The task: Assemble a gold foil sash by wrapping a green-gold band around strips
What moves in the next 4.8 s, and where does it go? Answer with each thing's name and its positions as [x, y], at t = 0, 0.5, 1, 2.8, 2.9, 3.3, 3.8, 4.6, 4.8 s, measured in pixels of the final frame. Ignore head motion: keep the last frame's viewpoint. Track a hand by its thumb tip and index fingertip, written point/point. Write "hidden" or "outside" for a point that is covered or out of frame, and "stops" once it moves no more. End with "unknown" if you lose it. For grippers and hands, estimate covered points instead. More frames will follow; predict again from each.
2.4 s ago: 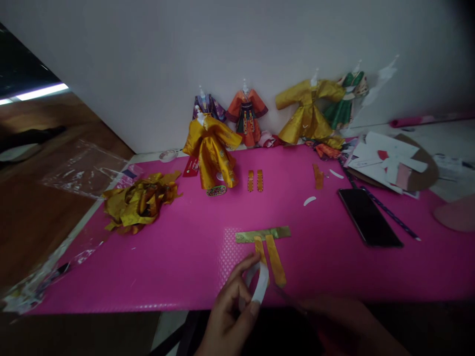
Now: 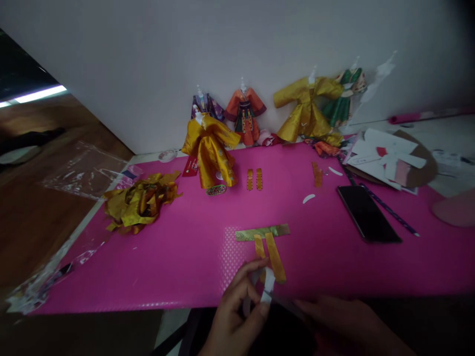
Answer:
white tape roll: [262, 290] [262, 288] [263, 288] [260, 288] [259, 288] [233, 260] [206, 241] stops
red-handled scissors: [305, 318] [306, 318] [306, 318] hidden hidden [312, 309] [310, 308] [303, 311] [302, 313]
small white tape piece: hidden hidden hidden [265, 297] [264, 297] [274, 270] [271, 271] [265, 278] [264, 280]
left hand: [265, 301]/[256, 316] [263, 301]/[256, 314] [264, 302]/[258, 315] [259, 303]/[254, 316] [258, 302]/[253, 315] [232, 272]/[235, 274] [215, 250]/[216, 247] [243, 271]/[245, 279] [254, 279]/[257, 289]

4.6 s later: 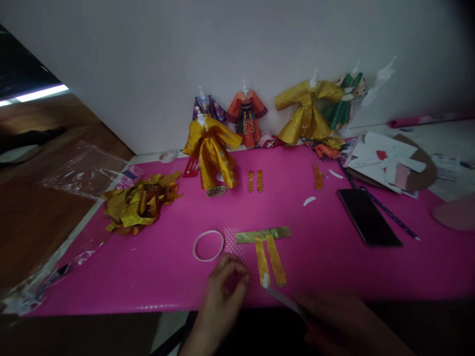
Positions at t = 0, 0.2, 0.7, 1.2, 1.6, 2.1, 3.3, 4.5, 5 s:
red-handled scissors: [304, 314] [304, 317] [302, 317] [313, 291] [329, 244] [324, 238] [327, 242] stops
small white tape piece: [266, 281] [265, 283] [264, 287] [253, 276] [260, 285] [267, 288] [285, 309] [285, 310] [282, 266]
left hand: [243, 273]/[246, 282] [255, 282]/[257, 292] [260, 289]/[261, 295] [251, 283]/[250, 286] [257, 295]/[255, 298] [263, 298]/[261, 300] [276, 326]/[279, 319] [274, 323]/[282, 317] [272, 302]/[283, 295]
right hand: [314, 327]/[288, 305] [312, 329]/[287, 307] [310, 329]/[283, 308] [317, 306]/[304, 290] [325, 250]/[326, 239] [322, 243]/[321, 234] [294, 290]/[296, 301] [298, 307]/[295, 310] [295, 293]/[296, 298]

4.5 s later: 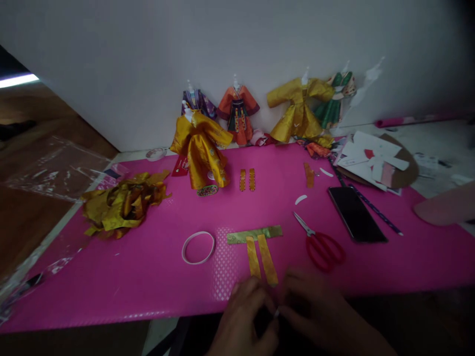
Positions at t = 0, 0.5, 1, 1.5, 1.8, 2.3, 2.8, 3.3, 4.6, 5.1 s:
small white tape piece: [277, 312] [273, 268] [271, 234] [256, 226] [256, 227] [257, 226] [257, 227] [259, 230] [261, 235] [260, 236]
gold foil strip: [254, 260] [254, 260] [254, 260] [254, 260] [254, 260] [254, 260] [252, 250] [250, 241] [250, 245] hidden
gold foil strip: [267, 260] [267, 260] [267, 260] [267, 260] [267, 260] [267, 260] [271, 269] [272, 271] [271, 267] [271, 271]
left hand: [266, 327]/[273, 320] [264, 305]/[275, 298] [262, 287]/[273, 280] [271, 296]/[280, 278] [273, 299]/[280, 280] [272, 287]/[278, 275] [265, 256]/[268, 255] [266, 262]/[271, 256] [270, 275]/[271, 260] [259, 260]/[259, 249]
right hand: [289, 309]/[286, 313] [286, 294]/[287, 299] [279, 235]/[278, 240] [268, 233]/[261, 229] [267, 234]/[261, 231] [268, 235]/[263, 231] [268, 236]/[262, 230] [269, 240]/[265, 234] [271, 239]/[267, 238] [271, 239]/[267, 237]

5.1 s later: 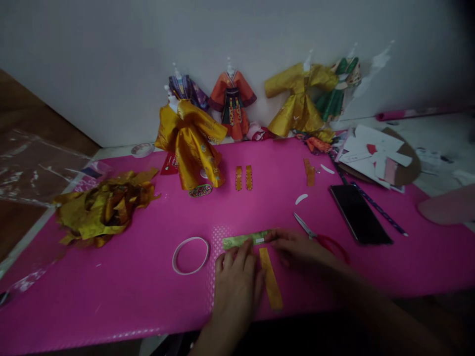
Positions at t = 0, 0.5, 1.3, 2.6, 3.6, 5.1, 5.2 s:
white tape roll: [191, 255] [191, 255] [191, 255] [191, 255] [191, 255] [240, 292] [241, 293]
left hand: [258, 268]/[258, 255] [265, 267]/[265, 262] [267, 268]/[266, 263] [251, 311]/[261, 304] [242, 272]/[244, 256] [248, 324]/[250, 335] [251, 326]/[254, 334]
right hand: [271, 245]/[266, 242] [268, 245]/[265, 243] [276, 244]/[267, 241] [266, 240]/[262, 244] [280, 258]/[268, 244] [272, 313]/[263, 303] [272, 314]/[267, 310]

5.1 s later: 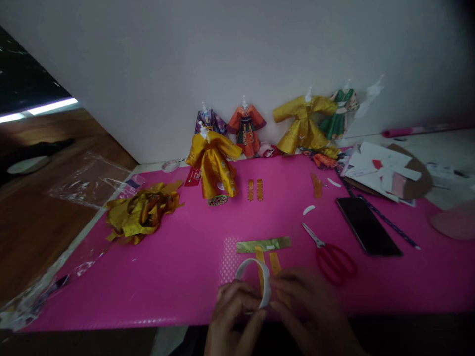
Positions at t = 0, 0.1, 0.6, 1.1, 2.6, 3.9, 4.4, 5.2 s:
white tape roll: [253, 285] [253, 286] [262, 312] [266, 318] [252, 330] [258, 333] [259, 335] [240, 319]
red-handled scissors: [329, 255] [329, 255] [329, 255] [329, 255] hidden [308, 330] [309, 332] [316, 325]
small white tape piece: hidden hidden hidden hidden hidden [266, 304] [267, 307] [271, 295]
left hand: [260, 308]/[261, 318] [262, 311]/[265, 317] [262, 321]/[257, 338] [280, 336]/[279, 314] [262, 338]/[260, 312] [271, 344]/[266, 314] [273, 349]/[267, 319] [255, 311]/[252, 302]
right hand: [279, 295]/[272, 285] [279, 297]/[275, 291] [281, 311]/[283, 323] [286, 310]/[289, 317] unknown

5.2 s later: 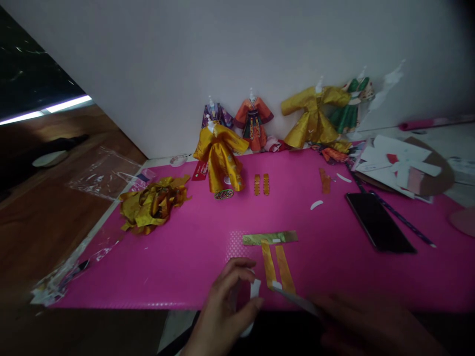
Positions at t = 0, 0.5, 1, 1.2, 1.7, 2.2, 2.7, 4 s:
white tape roll: [246, 305] [210, 256] stops
red-handled scissors: [321, 314] [316, 301] [315, 303] [315, 303] [320, 271] [329, 234] stops
small white tape piece: [277, 285] [274, 280] [272, 286] [274, 286] [270, 270] [267, 274] hidden [282, 290]
left hand: [261, 298]/[258, 290] [229, 252]/[227, 241] [265, 283]/[262, 289] [267, 284]/[264, 290] [261, 273]/[269, 277] [262, 281]/[266, 280] [264, 283]/[270, 284] [278, 294]/[282, 298]
right hand: [333, 332]/[305, 305] [330, 311]/[307, 296] [328, 310]/[306, 298] [328, 309]/[307, 299] [324, 284]/[311, 261] [328, 238]/[326, 232] [329, 230]/[322, 223] [289, 289]/[291, 293]

